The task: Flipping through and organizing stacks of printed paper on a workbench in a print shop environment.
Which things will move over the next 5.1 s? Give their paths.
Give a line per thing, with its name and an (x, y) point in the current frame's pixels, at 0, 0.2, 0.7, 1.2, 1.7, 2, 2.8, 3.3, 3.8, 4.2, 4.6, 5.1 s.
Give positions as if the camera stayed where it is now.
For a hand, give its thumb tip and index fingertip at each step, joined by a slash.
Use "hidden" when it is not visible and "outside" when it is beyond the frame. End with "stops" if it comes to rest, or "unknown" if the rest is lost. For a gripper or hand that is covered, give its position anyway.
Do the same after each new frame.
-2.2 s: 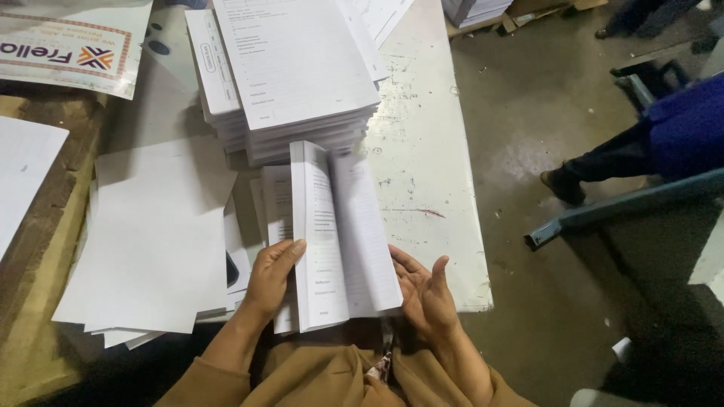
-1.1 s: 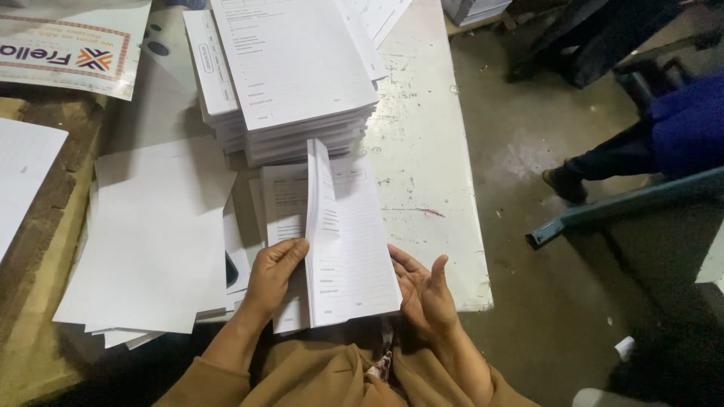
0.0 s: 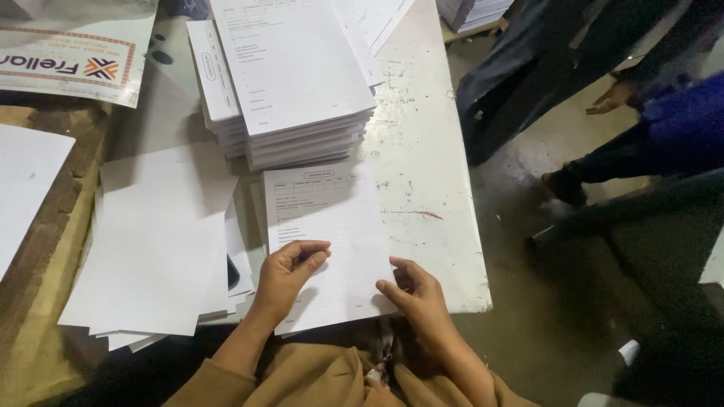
left hand: (324, 257)/(328, 247) (327, 260)/(331, 248) (332, 253)/(330, 245) (337, 249)/(334, 248) (323, 247)/(314, 265) (316, 252)/(319, 257) (311, 258)/(318, 255) (306, 258)/(316, 254) (304, 259)/(315, 258) (302, 261)/(309, 262) (303, 253)/(310, 254) (306, 258)/(315, 255)
right hand: (380, 283)/(387, 261) (377, 291)/(391, 283) (358, 301)/(352, 281) (345, 302)/(336, 284) (385, 294)/(381, 285) (409, 269)/(394, 268) (411, 273)/(394, 271) (412, 275)/(396, 271) (414, 276)/(396, 272) (407, 279)/(392, 275) (400, 276)/(395, 273) (397, 284)/(392, 284)

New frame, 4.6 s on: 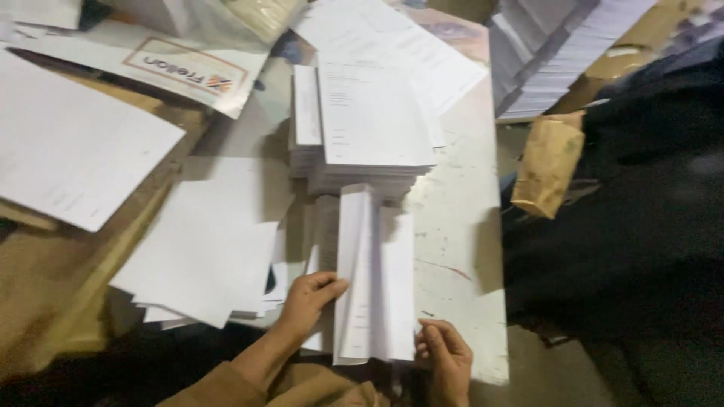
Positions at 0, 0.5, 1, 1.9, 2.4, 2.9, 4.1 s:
right hand: (428, 329)/(423, 325) (426, 336)/(420, 335) stops

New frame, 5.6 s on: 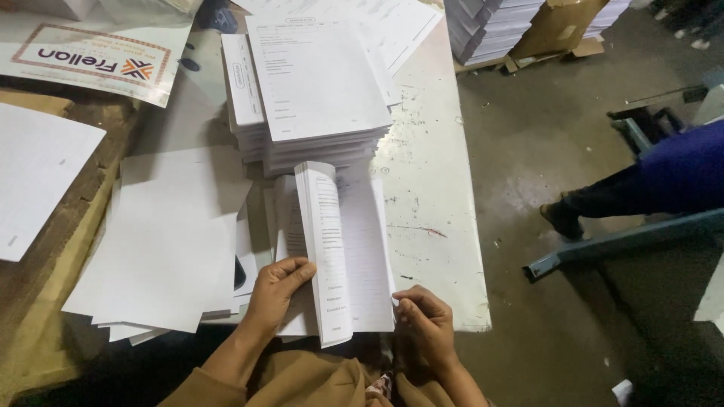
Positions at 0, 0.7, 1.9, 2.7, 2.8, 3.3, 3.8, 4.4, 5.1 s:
right hand: (403, 302)/(395, 300) (403, 304)/(396, 300) (404, 305)/(397, 301) (377, 303)/(392, 269) (376, 305)/(393, 269) (363, 312)/(386, 271) (362, 309)/(384, 265) (366, 302)/(395, 263) (350, 333)/(365, 268)

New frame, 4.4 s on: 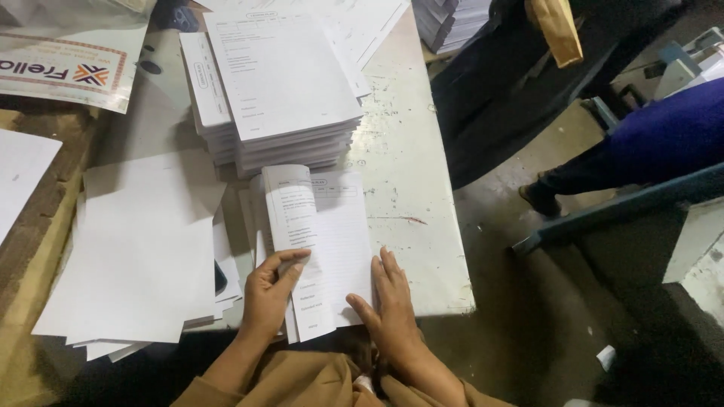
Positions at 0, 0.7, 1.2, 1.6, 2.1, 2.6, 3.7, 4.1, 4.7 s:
sheaf of printed forms: (315, 251) (313, 255) (303, 254) (304, 252) (304, 254) (293, 256) (303, 243) stops
blank white sheet: (338, 246) (338, 246) (338, 246) (338, 246) (345, 244) (334, 251) (308, 227) (262, 235) (115, 258)
left hand: (301, 266)/(309, 255) (301, 263)/(309, 262) (297, 264)/(300, 262) (287, 263)/(282, 257) (290, 265)/(300, 252) (283, 269)/(284, 240) (276, 272)/(274, 243) unknown
right hand: (350, 295)/(376, 255) (333, 326)/(345, 262) (348, 296)/(375, 256) (350, 298)/(376, 255) (329, 319)/(328, 277) (371, 283)/(378, 247) (396, 265)/(407, 218) (258, 271)/(235, 248) (261, 289)/(263, 246)

